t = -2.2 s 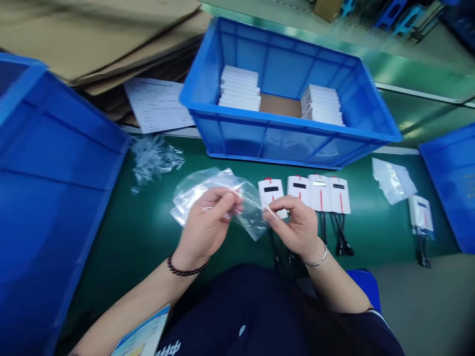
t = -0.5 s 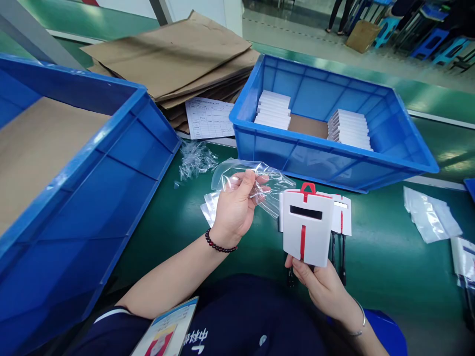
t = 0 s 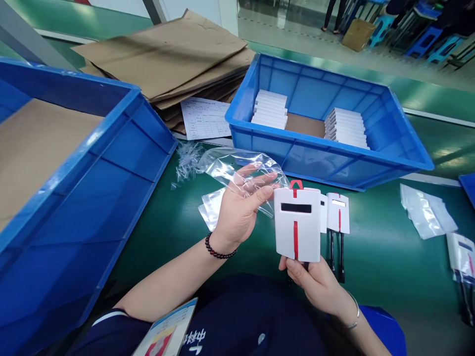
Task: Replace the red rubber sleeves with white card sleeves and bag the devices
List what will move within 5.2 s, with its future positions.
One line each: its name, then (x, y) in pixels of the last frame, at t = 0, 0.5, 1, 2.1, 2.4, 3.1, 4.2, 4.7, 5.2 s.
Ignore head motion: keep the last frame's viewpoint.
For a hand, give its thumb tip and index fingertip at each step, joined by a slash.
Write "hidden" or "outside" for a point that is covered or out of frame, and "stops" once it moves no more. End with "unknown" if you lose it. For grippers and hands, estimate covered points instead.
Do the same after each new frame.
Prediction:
clear plastic bag: (245, 173) (250, 172) (267, 164) (296, 150) (300, 153) (307, 156) (291, 166) (288, 188) (294, 203)
left hand: (277, 186)/(259, 167) (278, 188)/(267, 174) (287, 198)/(278, 179) (293, 196)/(291, 178) (294, 196)/(290, 182) (294, 214)/(295, 198) (288, 208)/(315, 200) (280, 201)/(296, 181) (311, 243)/(310, 232)

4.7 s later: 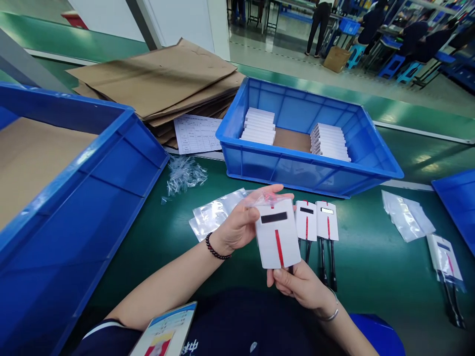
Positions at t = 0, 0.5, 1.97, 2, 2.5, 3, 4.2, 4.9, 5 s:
white device with red stripe and black cables: (277, 233) (282, 233) (295, 218) (299, 217) (406, 216) (435, 249) (422, 252) stops
clear plastic bag: (269, 202) (278, 214) (296, 216) (301, 216) (406, 218) (435, 250) (422, 256) stops
white device with red stripe and black cables: (327, 221) (327, 221) (327, 221) (327, 221) (327, 221) (327, 221) (334, 220) (282, 221) (298, 231)
left hand: (265, 213)/(282, 192) (296, 252)/(297, 241) (289, 237)/(284, 224) (286, 234)/(280, 221) (280, 225)/(280, 207) (233, 211)/(231, 202) (275, 248)/(280, 236) (290, 250)/(295, 237) (289, 266)/(295, 247)
right hand: (273, 271)/(267, 286) (277, 264)/(271, 279) (276, 262)/(273, 267) (277, 265)/(274, 264) (412, 238)/(417, 231) (445, 261)/(463, 266) (337, 249)/(328, 254) (280, 275)/(273, 269) (285, 270)/(277, 282)

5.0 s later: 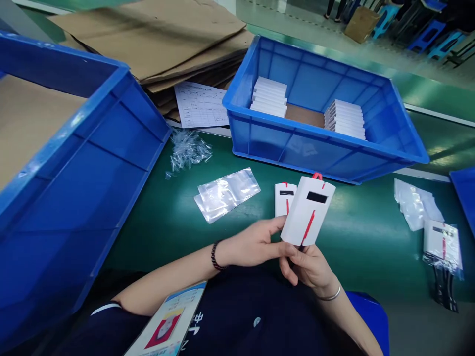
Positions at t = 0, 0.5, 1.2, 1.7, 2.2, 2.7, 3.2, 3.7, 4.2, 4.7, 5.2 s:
white device with red stripe and black cables: (308, 212) (332, 201) (330, 189) (313, 168) (325, 139) (346, 145) (332, 146) (328, 143) (326, 142) (332, 144) (332, 142)
clear plastic bag: (229, 193) (229, 192) (228, 192) (223, 191) (213, 226) (223, 192) (210, 181) (210, 182) (203, 181) stops
left hand: (298, 244)/(304, 227) (233, 183)/(228, 178) (225, 176)/(230, 178) (203, 177)/(202, 180) (202, 187)/(222, 190) (248, 213)/(198, 139) (251, 190)/(249, 187) (258, 192)/(251, 190) (250, 186)/(243, 193) (247, 180)/(244, 189) (254, 192)/(245, 199)
right hand: (292, 248)/(282, 259) (304, 235)/(296, 240) (295, 224)/(289, 227) (265, 207)/(269, 207) (261, 192)/(279, 190) (270, 181)/(289, 185) (270, 177)/(283, 183) (259, 186)/(276, 189) (260, 183)/(277, 184) (261, 183)/(275, 185) (262, 181)/(273, 187)

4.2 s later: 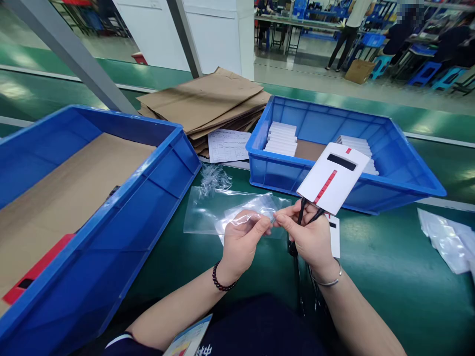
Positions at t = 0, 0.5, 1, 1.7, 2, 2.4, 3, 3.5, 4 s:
white device with red stripe and black cables: (333, 178) (337, 179) (337, 178) (329, 181) (333, 182) (330, 183) (322, 180) (351, 179) (359, 184)
clear plastic bag: (233, 213) (236, 212) (235, 213) (231, 219) (233, 220) (235, 220) (240, 218) (270, 216) (279, 219)
left hand: (269, 217)/(262, 222) (266, 212)/(263, 218) (273, 223)/(263, 227) (260, 212)/(259, 224) (267, 220)/(265, 219) (268, 216)/(264, 220) (269, 217)/(260, 220) (242, 205)/(240, 205) (248, 209)/(248, 207)
right hand: (278, 214)/(292, 215) (278, 213)/(290, 215) (279, 212)/(288, 217) (273, 217)/(282, 221) (276, 216)/(284, 219) (274, 222)/(285, 224) (277, 221)/(297, 221) (295, 208)/(313, 216) (308, 209)/(326, 216)

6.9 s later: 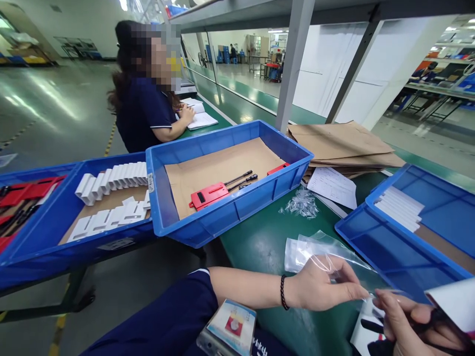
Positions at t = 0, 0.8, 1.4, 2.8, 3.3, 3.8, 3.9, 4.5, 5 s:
white device with red stripe and black cables: (457, 307) outside (472, 299) hidden hidden outside outside (446, 278) (464, 290)
clear plastic bag: (343, 265) (345, 274) (336, 267) (341, 274) (359, 273) (359, 282) (352, 276) (323, 228) (344, 255)
left hand: (388, 309)/(361, 292) (409, 328)/(373, 303) (373, 278)/(354, 274) (365, 282)/(353, 285) (382, 299)/(360, 282) (378, 294)/(357, 285) (377, 290)/(360, 281) (342, 228)/(324, 229) (365, 262)/(349, 256)
right hand: (376, 294)/(400, 321) (384, 294)/(395, 319) (372, 291)/(382, 300) unknown

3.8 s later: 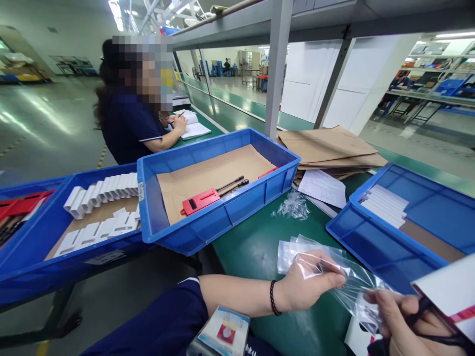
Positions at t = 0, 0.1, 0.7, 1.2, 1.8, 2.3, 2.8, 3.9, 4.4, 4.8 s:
white device with red stripe and black cables: (453, 297) (456, 303) (422, 266) (439, 277) (376, 254) (427, 270) (435, 269) (466, 285) (403, 292) (365, 296)
clear plastic bag: (345, 277) (338, 272) (310, 226) (330, 252) (294, 211) (323, 241) (329, 249) (339, 259) (310, 209) (318, 215)
left hand: (359, 286)/(343, 280) (358, 282)/(345, 276) (326, 225)/(311, 228) (349, 257)/(335, 253) (310, 204)/(299, 209) (349, 245)/(334, 245) (355, 252)/(338, 249) (364, 294)/(356, 270) (325, 213)/(320, 213) (342, 225)/(331, 221)
right hand: (374, 288)/(390, 311) (371, 287)/(390, 309) (353, 283)/(356, 294) (356, 274)/(371, 290) (350, 292)/(351, 325) (355, 281)/(368, 291) (362, 279)/(374, 288) (370, 277)/(381, 289) unknown

